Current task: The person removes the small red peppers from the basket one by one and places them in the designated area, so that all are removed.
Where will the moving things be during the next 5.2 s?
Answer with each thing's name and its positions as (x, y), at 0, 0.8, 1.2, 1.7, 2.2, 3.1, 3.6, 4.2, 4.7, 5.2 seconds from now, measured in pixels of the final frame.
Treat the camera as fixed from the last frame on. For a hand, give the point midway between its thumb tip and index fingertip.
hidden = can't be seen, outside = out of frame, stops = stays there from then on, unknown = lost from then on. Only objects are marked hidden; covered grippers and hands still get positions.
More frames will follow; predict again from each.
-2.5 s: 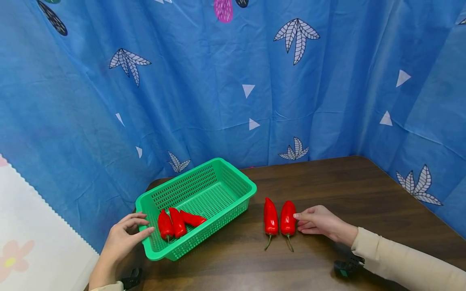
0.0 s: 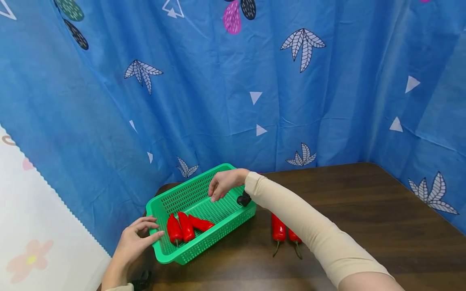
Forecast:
small red pepper: (202, 225) (202, 225) (202, 225) (202, 225) (202, 225) (201, 225) (201, 225) (200, 223) (197, 220) (193, 216)
right hand: (209, 201) (202, 210) (204, 214) (203, 220) (205, 227) (207, 231) (208, 232) (208, 229) (205, 226) (200, 221)

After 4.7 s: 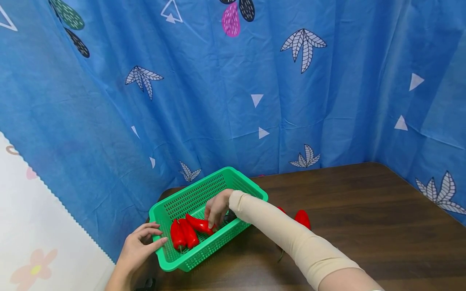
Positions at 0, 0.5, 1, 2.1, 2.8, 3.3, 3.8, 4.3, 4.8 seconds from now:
small red pepper: (199, 225) (195, 220) (195, 216) (196, 194) (212, 187) (233, 187) (252, 191) (274, 200) (293, 204)
right hand: (208, 231) (203, 226) (202, 222) (203, 202) (217, 197) (238, 198) (257, 202) (279, 211) (298, 213)

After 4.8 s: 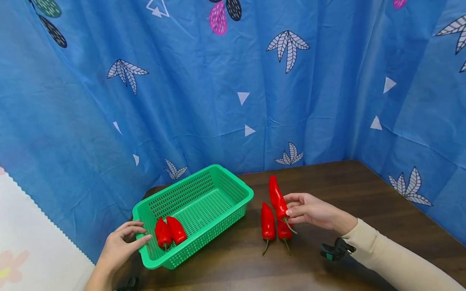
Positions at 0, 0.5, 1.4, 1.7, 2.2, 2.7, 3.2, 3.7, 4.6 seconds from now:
small red pepper: (277, 199) (291, 202) (300, 214) (299, 216) (299, 219) (299, 221) stops
right hand: (283, 208) (296, 212) (305, 224) (305, 226) (303, 228) (304, 230) (305, 231) (308, 230) (279, 197)

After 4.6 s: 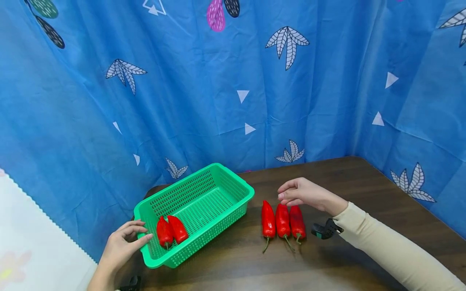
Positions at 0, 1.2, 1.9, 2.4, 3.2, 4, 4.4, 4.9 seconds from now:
right hand: (279, 195) (212, 192) (184, 202) (179, 210) (181, 222) (179, 225) (176, 228) (174, 232)

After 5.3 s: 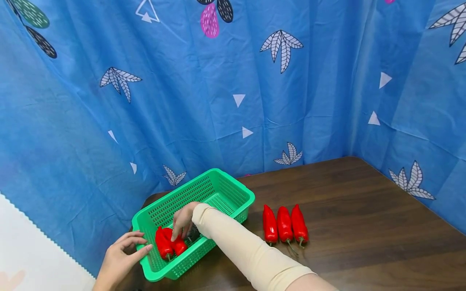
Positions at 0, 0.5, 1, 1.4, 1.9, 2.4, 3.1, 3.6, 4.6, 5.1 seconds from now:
small red pepper: (177, 242) (175, 241) (174, 240) (172, 234) (167, 225) (163, 216) (161, 206) (170, 203) (210, 200) (225, 198)
right hand: (171, 243) (168, 240) (166, 239) (166, 232) (163, 223) (159, 213) (159, 200) (170, 197) (209, 194) (225, 193)

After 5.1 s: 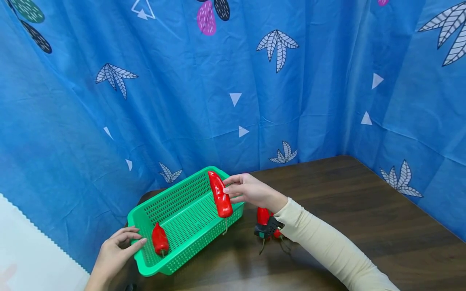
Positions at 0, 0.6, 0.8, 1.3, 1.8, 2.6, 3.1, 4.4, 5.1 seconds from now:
small red pepper: (221, 195) (236, 196) (242, 195) (257, 194) (267, 198) (283, 196) (293, 198) (303, 208) (303, 211)
right hand: (221, 190) (237, 190) (243, 190) (259, 190) (269, 193) (285, 191) (294, 195) (304, 204) (303, 208)

